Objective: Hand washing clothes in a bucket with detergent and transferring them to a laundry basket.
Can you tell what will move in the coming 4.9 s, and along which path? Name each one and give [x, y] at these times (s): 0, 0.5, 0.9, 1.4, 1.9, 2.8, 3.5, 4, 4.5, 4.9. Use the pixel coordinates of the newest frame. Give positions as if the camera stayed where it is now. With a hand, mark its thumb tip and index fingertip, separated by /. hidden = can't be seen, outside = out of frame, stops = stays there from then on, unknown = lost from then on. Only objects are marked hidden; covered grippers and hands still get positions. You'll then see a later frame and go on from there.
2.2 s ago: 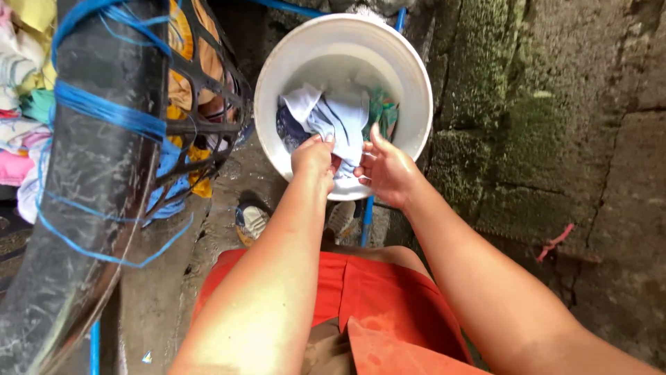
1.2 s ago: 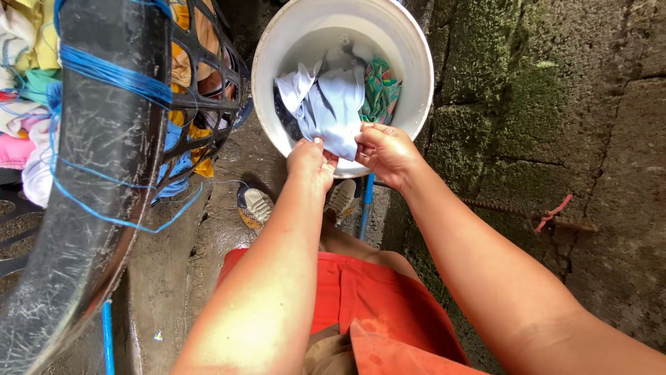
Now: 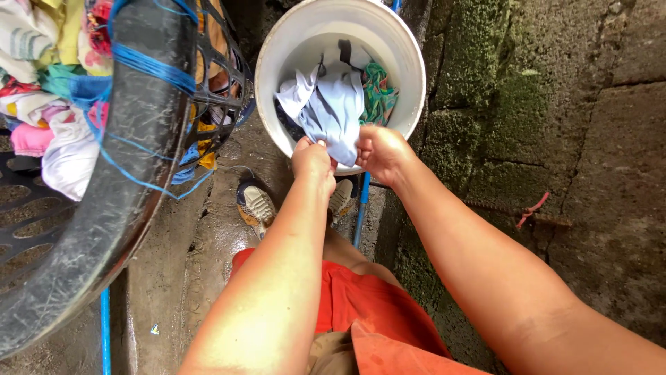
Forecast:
light blue garment with dark stripes: [333, 115] [341, 115] [218, 151] stops
yellow and white patterned garment: hidden outside outside outside outside [59, 140] [1, 134] stops
pale yellow garment: [65, 29] [65, 29] [65, 29] [65, 29] outside [96, 141] [74, 133] stops
white floral garment: hidden outside outside outside outside [61, 69] [50, 68] stops
left hand: [321, 141]/[323, 132] [340, 144]/[328, 117] [284, 73]/[291, 60] outside outside outside outside outside outside outside
right hand: [355, 133]/[351, 130] [359, 113]/[365, 90] [290, 65]/[281, 50] outside outside outside/[16, 67] outside outside outside unknown

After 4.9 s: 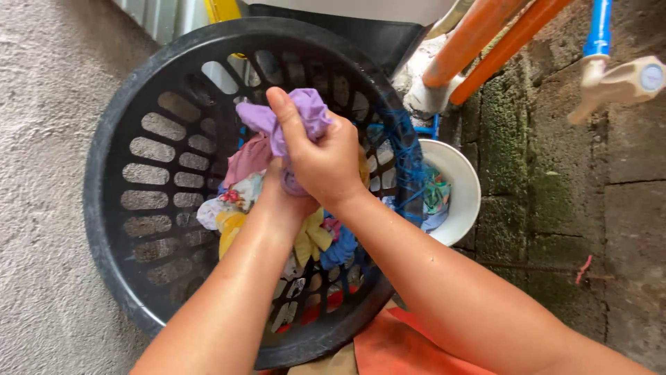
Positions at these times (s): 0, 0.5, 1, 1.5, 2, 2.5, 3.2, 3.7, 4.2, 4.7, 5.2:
light blue garment with dark stripes: [434, 219] [434, 219] [434, 219] [434, 219] [434, 219] [433, 208] [447, 207] stops
purple garment: [295, 123] [418, 105] [523, 142] [439, 170] [407, 173] [387, 184] [420, 194] [417, 184] [388, 186] [413, 192] [439, 165]
left hand: [296, 132]/[315, 129] [407, 88]/[419, 105] [491, 153]/[500, 139] [487, 192]/[473, 182] [417, 192]/[408, 174] [396, 201]/[386, 187] [399, 186]/[400, 192] [373, 179]/[368, 182] [395, 202]/[386, 189] [414, 199]/[399, 193] [468, 169]/[467, 157]
right hand: [277, 101]/[277, 129] [446, 65]/[440, 95] [516, 140]/[509, 141] [477, 188]/[473, 182] [425, 206]/[426, 186] [394, 204]/[403, 185] [431, 178]/[430, 180] [455, 169]/[459, 172] [391, 212]/[388, 197] [421, 199]/[415, 191] [466, 170]/[461, 159]

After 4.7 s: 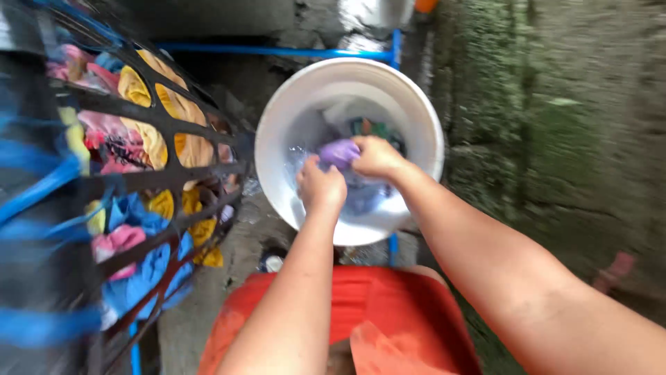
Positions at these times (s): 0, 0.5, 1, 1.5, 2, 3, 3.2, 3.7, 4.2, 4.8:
purple garment: [339, 154] [249, 112] hidden hidden hidden hidden hidden hidden hidden hidden
mustard yellow cloth: [198, 224] [198, 224] hidden hidden hidden outside outside outside hidden [239, 142]
pale yellow garment: [61, 241] [61, 241] [61, 241] outside outside outside stops
tan and orange garment: [166, 115] [166, 115] [166, 115] [83, 80] outside stops
left hand: [333, 169]/[314, 158] [316, 115]/[319, 78] outside outside outside outside outside outside unknown
right hand: [355, 163]/[348, 150] [318, 118]/[312, 85] outside [50, 119]/[75, 107] [142, 152]/[179, 154] outside outside outside unknown

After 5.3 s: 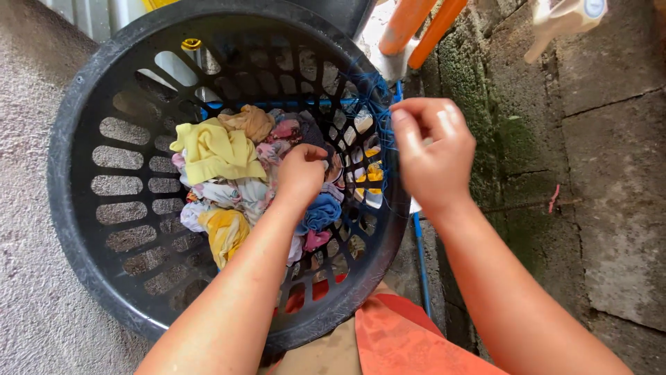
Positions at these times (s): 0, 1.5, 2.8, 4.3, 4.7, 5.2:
yellow and white patterned garment: [226, 232] [228, 273] [213, 218] [491, 131] [510, 116] [392, 158]
white floral garment: [234, 195] [224, 209] hidden [247, 192] stops
left hand: [317, 164]/[323, 155] [253, 249]/[209, 220] [214, 117]/[248, 123] [440, 157]/[441, 129] [486, 142]/[467, 115] [413, 155]/[395, 140]
right hand: [400, 113]/[401, 109] [256, 227]/[217, 197] [250, 142]/[270, 147] [525, 114]/[516, 124] [533, 108]/[520, 111] [413, 156]/[410, 144]

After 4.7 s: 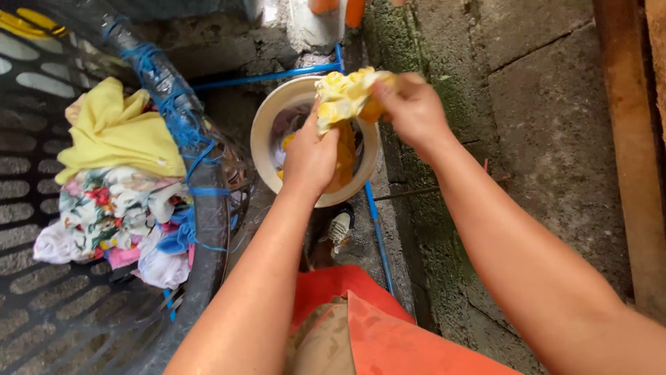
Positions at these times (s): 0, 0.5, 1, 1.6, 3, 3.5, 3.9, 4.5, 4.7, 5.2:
yellow and white patterned garment: [346, 99] [304, 148] [299, 158] [326, 136] [327, 155] stops
pink satin garment: [80, 196] [80, 196] [80, 196] [80, 196] [80, 196] [80, 196] [104, 174] [88, 190] [110, 196] [103, 185]
pale yellow garment: [120, 133] [120, 133] [120, 133] [120, 133] [111, 150] [169, 197] [180, 183] [187, 180] stops
left hand: [334, 131]/[319, 99] [321, 141]/[303, 125] [317, 159]/[315, 149] [316, 135]/[313, 128] [69, 250]/[60, 247] [122, 208]/[125, 209] [136, 211]/[134, 203] [31, 197]/[37, 198] [26, 208]/[32, 193] outside
right hand: [377, 85]/[375, 88] [330, 140]/[328, 127] [320, 160]/[327, 136] [334, 139]/[340, 132] [110, 221]/[76, 171] [142, 230]/[141, 218] [120, 180]/[89, 155] [17, 198]/[55, 180] [21, 160]/[35, 178] [28, 164]/[21, 187]

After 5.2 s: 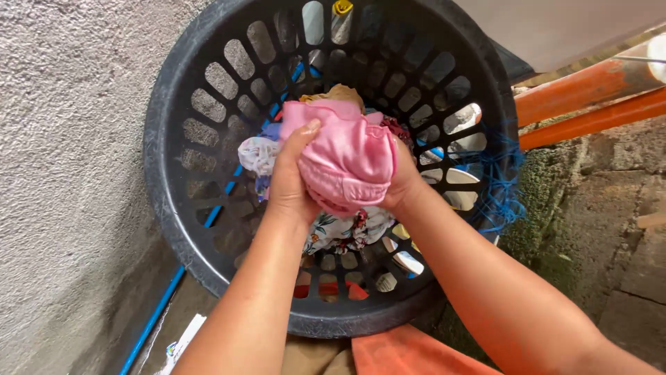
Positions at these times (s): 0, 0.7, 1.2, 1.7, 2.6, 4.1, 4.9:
pink satin garment: [341, 154] [304, 155] [524, 187] [457, 222] stops
small white garment: [257, 155] [257, 155] [257, 155] [257, 155] [266, 154] [355, 136] [619, 193]
left hand: [310, 123]/[324, 119] [351, 146]/[377, 150] [628, 183]/[591, 153] [589, 230]/[594, 213] [266, 169]/[256, 144] [292, 118]/[321, 127] [645, 164]/[618, 140]
right hand: [369, 123]/[341, 129] [313, 187]/[329, 179] [620, 210]/[604, 197] [539, 243]/[533, 240] [313, 165]/[308, 154] [361, 85]/[354, 102] outside

